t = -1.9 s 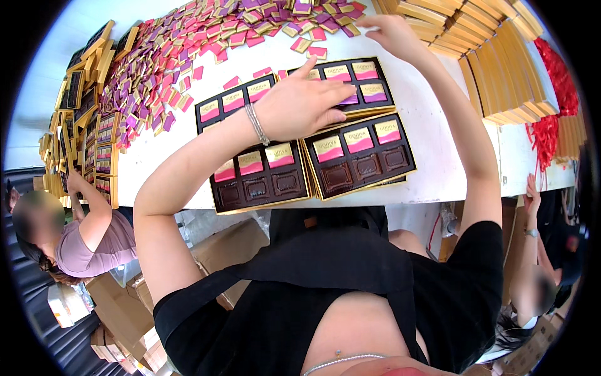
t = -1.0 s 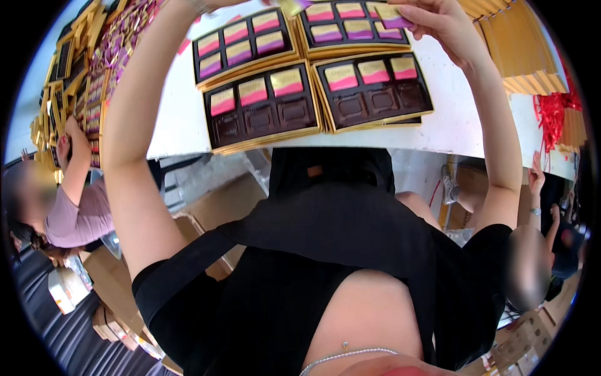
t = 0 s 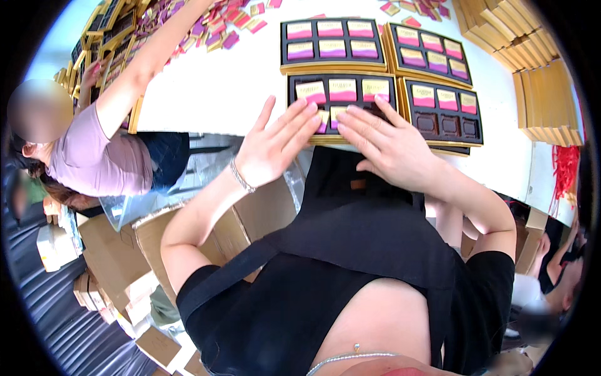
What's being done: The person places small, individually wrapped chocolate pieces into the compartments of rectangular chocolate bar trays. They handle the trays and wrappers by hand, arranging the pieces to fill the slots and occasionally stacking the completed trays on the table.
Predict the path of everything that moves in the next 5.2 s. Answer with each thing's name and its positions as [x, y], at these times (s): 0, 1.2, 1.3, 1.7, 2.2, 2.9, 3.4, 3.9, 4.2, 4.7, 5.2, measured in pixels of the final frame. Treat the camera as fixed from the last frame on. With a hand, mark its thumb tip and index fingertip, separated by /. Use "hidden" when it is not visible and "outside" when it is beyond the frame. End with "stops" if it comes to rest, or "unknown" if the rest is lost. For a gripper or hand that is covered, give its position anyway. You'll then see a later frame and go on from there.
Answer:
purple and gold wrapped chocolate: hidden [417, 108] [396, 110] [373, 117] [380, 118] stops
purple and gold wrapped chocolate: hidden hidden hidden hidden [429, 9] [451, 31] [468, 128] [443, 119] [445, 126] [450, 134] hidden
left hand: [302, 144]/[318, 116] [317, 143]/[319, 92] [324, 144]/[324, 88] [329, 144]/[330, 92] [335, 51]/[342, 20] outside [427, 115]/[424, 111] [414, 155]/[439, 126] [422, 151]/[440, 130] [432, 152]/[449, 135] [429, 147]/[447, 129]
right hand: [362, 167]/[343, 126] [405, 111]/[416, 95] [386, 127]/[399, 101] [377, 165]/[373, 108] [433, 20]/[423, 4] [461, 28]/[453, 22] [472, 122]/[474, 120] [444, 133]/[451, 119] [454, 120]/[451, 108] [447, 26]/[444, 19] [460, 161]/[460, 125]

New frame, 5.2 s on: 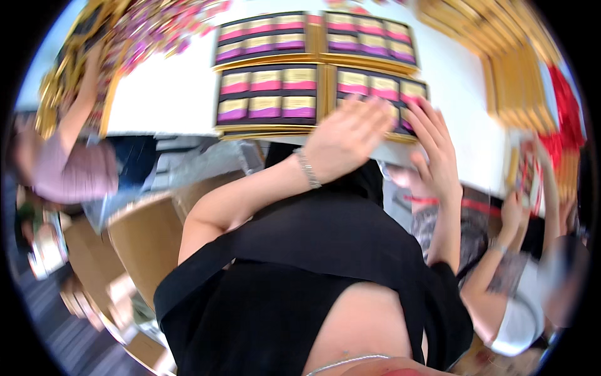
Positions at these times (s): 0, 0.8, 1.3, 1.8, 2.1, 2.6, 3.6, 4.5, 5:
gold chocolate tray: [262, 38] [262, 38] [262, 38] [262, 38] [262, 38] [262, 38] [273, 32] [269, 26] [263, 29]
clear plastic lid: hidden hidden [235, 226] [147, 225] outside outside [263, 16] [265, 23] [263, 27]
clear plastic lid: hidden hidden hidden [112, 168] outside hidden hidden hidden hidden
clear plastic lid: hidden hidden hidden [115, 153] outside hidden hidden hidden outside
left hand: [371, 138]/[390, 118] [239, 239]/[211, 222] [234, 222]/[225, 222] [103, 188]/[105, 167] outside outside [252, 71]/[239, 1] [246, 61]/[234, 4] [246, 63]/[223, 4]
right hand: [406, 153]/[408, 114] [391, 109]/[389, 63] [300, 142]/[285, 112] [167, 219]/[158, 164] [337, 28]/outside [391, 27]/outside [290, 46]/[261, 1] [289, 55]/[256, 19] [287, 58]/[247, 20]

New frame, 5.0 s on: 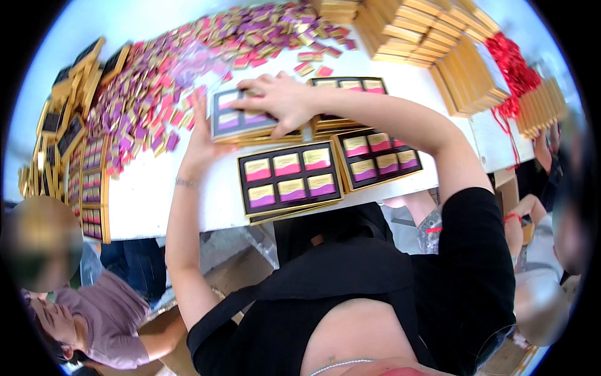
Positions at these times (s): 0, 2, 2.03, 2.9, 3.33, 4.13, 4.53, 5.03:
gold chocolate tray: [252, 111] hidden hidden [438, 96] hidden hidden hidden hidden
gold chocolate tray: [349, 97] [349, 97] [349, 97] [358, 96] [437, 83] [431, 106] [431, 106] hidden
gold chocolate tray: [289, 177] [289, 177] [289, 177] [289, 177] [289, 177] [287, 179] [288, 184] [452, 68]
clear plastic lid: [252, 109] hidden hidden [438, 94] hidden hidden hidden hidden
clear plastic lid: hidden [365, 68] [365, 69] [357, 95] [437, 82] [431, 105] [431, 105] hidden
clear plastic lid: [195, 64] [195, 64] [195, 64] [195, 64] [211, 58] [279, 195] [281, 191] [455, 68]
left hand: [244, 149]/[200, 89] [340, 57]/[337, 15] [331, 85]/[329, 30] [301, 107]/[292, 54] [205, 72]/[210, 61] [276, 224]/[223, 147] [271, 221]/[222, 149] [274, 216]/[234, 149]
right hand: [278, 133]/[232, 104] [445, 83]/[390, 14] [425, 90]/[391, 29] [366, 124]/[340, 85] [427, 89]/[436, 66] [321, 198]/[265, 183] [316, 206]/[264, 186] [443, 94]/[453, 56]

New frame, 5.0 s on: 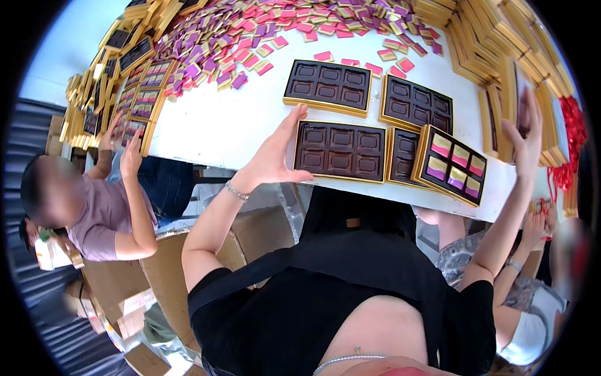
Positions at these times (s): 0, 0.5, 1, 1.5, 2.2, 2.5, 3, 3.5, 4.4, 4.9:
gold chocolate tray: [518, 102] [510, 112] hidden hidden [520, 122] [520, 122] hidden hidden hidden hidden
gold chocolate tray: [453, 166] [453, 166] [453, 166] [453, 166] [453, 166] [457, 164] [526, 113] [520, 110] stops
gold chocolate tray stack: [329, 86] [329, 86] [329, 86] [329, 86] [329, 86] [329, 86] [330, 83] [336, 95] [331, 104] [331, 104]
clear plastic lid: [520, 101] [510, 111] hidden hidden [520, 122] [520, 122] hidden hidden hidden hidden
clear plastic lid: hidden hidden [251, 276] [189, 290] [460, 149] [456, 162] [527, 112] [521, 109] stops
purple and gold wrapped chocolate: [437, 168] [437, 168] [437, 168] [437, 168] [437, 168] [449, 171] hidden hidden hidden hidden
pink and gold wrapped chocolate: hidden hidden hidden hidden hidden hidden hidden hidden [370, 32] [357, 88]
pink and gold wrapped chocolate: hidden hidden hidden hidden hidden hidden hidden hidden [398, 49] [390, 87]
left hand: [312, 178]/[295, 104] [284, 177]/[259, 118] [271, 277]/[253, 256] [172, 313]/[168, 251] [405, 196]/[424, 108] [410, 181]/[433, 107] [310, 109]/[305, 63] [313, 139]/[304, 102] [371, 36]/[373, 33] [351, 87]/[346, 82]
right hand: [503, 122]/[521, 89] [504, 102]/[505, 87] [536, 84]/[537, 81] [440, 159]/[458, 110] [474, 199]/[481, 140] [460, 200]/[459, 145] [510, 131]/[534, 113] [433, 144]/[434, 117] [400, 53]/[397, 44] [395, 90]/[395, 79]

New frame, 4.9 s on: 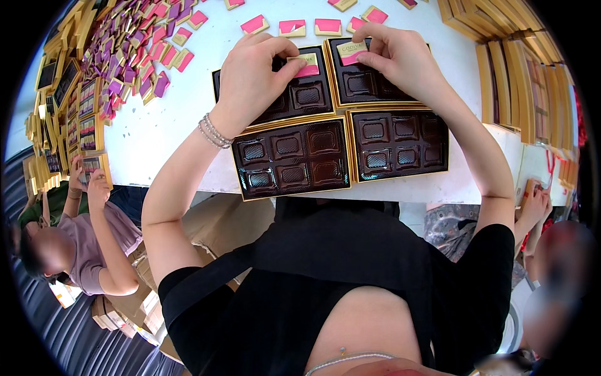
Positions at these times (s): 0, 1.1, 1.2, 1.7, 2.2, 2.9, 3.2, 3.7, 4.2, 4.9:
pink and gold wrapped chocolate: hidden [260, 45] [243, 78] [236, 82] [229, 85] stops
pink and gold wrapped chocolate: hidden hidden [390, 17] [395, 54] [380, 58] stops
pink and gold wrapped chocolate: hidden hidden [253, 27] [253, 27] [253, 27] [268, 49] [264, 75] stops
pink and gold wrapped chocolate: [328, 26] [328, 26] [328, 26] [328, 26] [328, 26] [328, 26] [323, 26] [337, 12] [412, 49] [412, 54]
pink and gold wrapped chocolate: [358, 26] [358, 26] [358, 26] [358, 26] [358, 26] [358, 26] [358, 26] [358, 26] [359, 26] [273, 66]
pink and gold wrapped chocolate: [375, 15] [375, 15] [375, 15] [375, 15] [375, 15] [375, 15] [375, 15] [375, 15] [375, 15] [351, 24]
left hand: [296, 62]/[289, 56] [261, 35]/[273, 25] [242, 68]/[252, 60] [244, 105]/[246, 76] [239, 106]/[232, 66] [262, 43]/[270, 35] [257, 70]/[263, 47] [290, 110]/[292, 51] [356, 31]/[368, 21] [255, 62]/[263, 48]
right hand: [362, 56]/[361, 41] [366, 12]/outside [384, 25]/[381, 7] [400, 49]/[404, 45] [385, 103]/[375, 51] [392, 58]/[382, 46] [320, 33]/[308, 21] [336, 10]/[325, 4] [410, 45]/[399, 35] [353, 11]/[351, 17]

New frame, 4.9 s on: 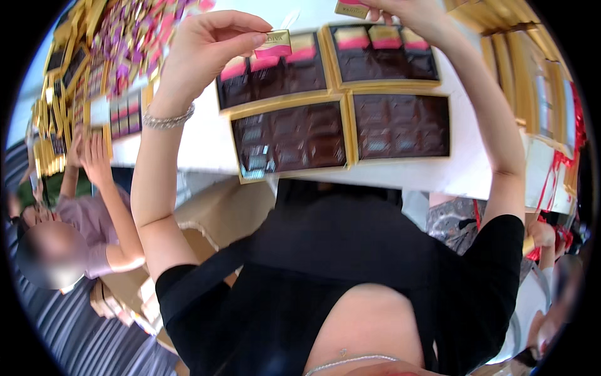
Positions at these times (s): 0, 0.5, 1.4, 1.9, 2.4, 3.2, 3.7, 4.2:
pink and gold wrapped chocolate: [273, 43] [253, 126] [252, 130] stops
pink and gold wrapped chocolate: [352, 8] [310, 119] [293, 122] [285, 124] stops
pink and gold wrapped chocolate: hidden hidden hidden hidden [221, 20] [229, 18] [306, 108] [329, 102]
pink and gold wrapped chocolate: hidden hidden hidden hidden hidden outside [288, 28] [368, 97]
left hand: [257, 40]/[265, 28] [242, 118]/[249, 110] [286, 168]/[267, 117] [243, 120]/[205, 75] [214, 34]/[210, 19] [231, 26]/[218, 16] [299, 134]/[297, 117] [328, 172]/[329, 115]
right hand: outside/[352, 1] [310, 105]/[310, 102] [278, 167]/[281, 114] [291, 133]/[283, 73] [229, 18]/[222, 8] [266, 6]/outside [298, 40]/[288, 33] [365, 146]/[367, 97]

